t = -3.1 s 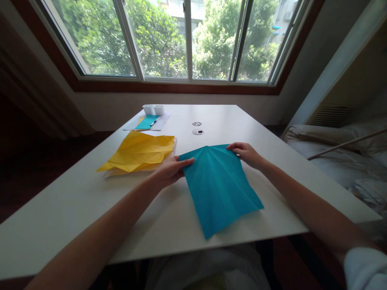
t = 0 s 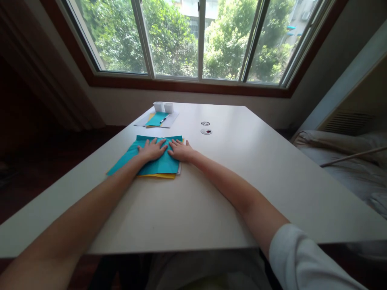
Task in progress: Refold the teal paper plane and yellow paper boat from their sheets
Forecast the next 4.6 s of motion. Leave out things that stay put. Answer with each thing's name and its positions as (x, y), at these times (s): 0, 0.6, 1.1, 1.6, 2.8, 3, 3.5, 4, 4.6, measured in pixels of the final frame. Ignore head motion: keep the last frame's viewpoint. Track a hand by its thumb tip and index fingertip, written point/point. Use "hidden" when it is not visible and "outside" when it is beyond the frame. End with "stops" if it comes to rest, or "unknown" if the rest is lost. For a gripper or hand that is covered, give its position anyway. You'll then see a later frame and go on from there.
large creased teal paper sheet: (152, 159) (153, 156) (150, 154) (130, 154) stops
left hand: (167, 145)/(164, 140) (147, 146)/(143, 139) (163, 173)/(165, 164) (154, 151)/(144, 145) unknown

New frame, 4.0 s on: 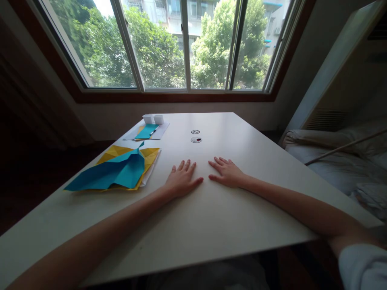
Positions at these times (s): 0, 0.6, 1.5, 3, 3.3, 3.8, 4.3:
large creased teal paper sheet: (117, 172) (117, 172) (117, 172) (189, 169) (200, 187) (203, 191) (210, 188)

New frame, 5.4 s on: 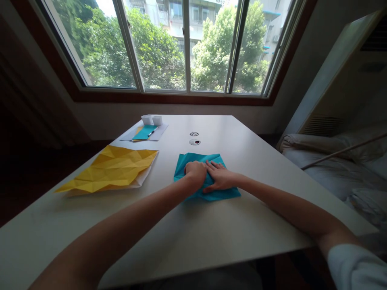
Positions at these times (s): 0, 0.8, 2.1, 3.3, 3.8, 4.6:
large creased teal paper sheet: (204, 176) (199, 179) (202, 180) (204, 176) (206, 185) (207, 190)
left hand: (202, 172)/(202, 170) (195, 180)/(186, 164) (180, 180)/(179, 167) (178, 178)/(179, 176) (178, 179)/(181, 180) (178, 182)/(180, 186)

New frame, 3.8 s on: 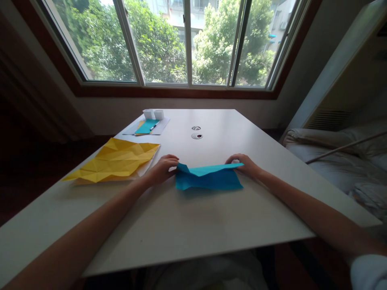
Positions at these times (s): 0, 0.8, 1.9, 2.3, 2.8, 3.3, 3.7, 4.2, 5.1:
large creased teal paper sheet: (209, 176) (209, 180) (206, 182) (203, 182) (204, 174) (206, 170) (204, 169) (205, 168) (208, 169)
left hand: (180, 170)/(183, 171) (181, 173)/(182, 177) (200, 188)/(204, 172) (182, 202)/(190, 169) (186, 195)/(193, 172) (185, 175)/(188, 176) (183, 160)/(181, 155) stops
right hand: (230, 166)/(226, 166) (230, 172)/(226, 168) (218, 184)/(208, 173) (226, 197)/(213, 168) (226, 183)/(217, 172) (226, 182)/(219, 169) (230, 159)/(228, 160) (232, 157)/(227, 151) (232, 157)/(228, 151)

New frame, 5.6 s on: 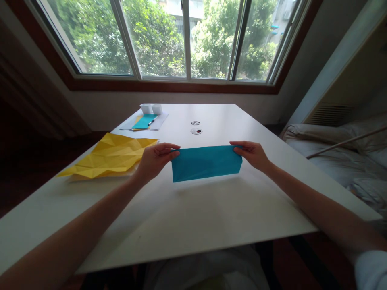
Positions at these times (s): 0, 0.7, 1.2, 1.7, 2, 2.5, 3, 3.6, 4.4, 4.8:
large creased teal paper sheet: (206, 163) (205, 162) (205, 161) (204, 161) (204, 161) (207, 161) (207, 160) (209, 171) (210, 179) (209, 179)
left hand: (181, 154)/(180, 148) (180, 154)/(178, 148) (179, 153)/(178, 148) (180, 153)/(177, 148) (180, 154)/(178, 149) (179, 155)/(178, 147) (177, 153)/(178, 146) (181, 158)/(180, 157) (181, 168)/(185, 170) (181, 169)/(196, 169)
right hand: (234, 150)/(230, 144) (236, 150)/(231, 142) (236, 150)/(232, 142) (236, 150)/(231, 142) (236, 149)/(232, 143) (238, 147)/(234, 141) (237, 147)/(234, 142) (234, 153)/(229, 150) (230, 162)/(226, 163) (230, 164)/(218, 165)

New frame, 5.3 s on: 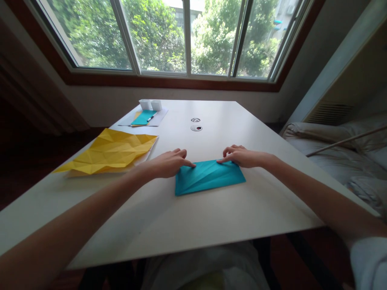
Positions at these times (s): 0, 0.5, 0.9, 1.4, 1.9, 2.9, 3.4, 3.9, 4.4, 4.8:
large creased teal paper sheet: (209, 176) (209, 177) (209, 177) (207, 177) (207, 177) (208, 176) (209, 177) (209, 176) (209, 159) (203, 171)
left hand: (180, 166)/(196, 166) (200, 165)/(193, 171) (203, 173)/(194, 170) (204, 190)/(195, 169) (203, 180)/(194, 170) (208, 191)/(195, 170) (195, 195)/(196, 168) (177, 198)/(195, 164) (174, 163)/(184, 151) (201, 178)/(202, 165)
right hand: (229, 161)/(217, 163) (213, 165)/(218, 165) (210, 174)/(219, 165) (213, 188)/(219, 167) (206, 165)/(216, 164) (210, 190)/(219, 167) (230, 188)/(217, 162) (244, 185)/(221, 161) (235, 177)/(225, 159) (219, 196)/(213, 192)

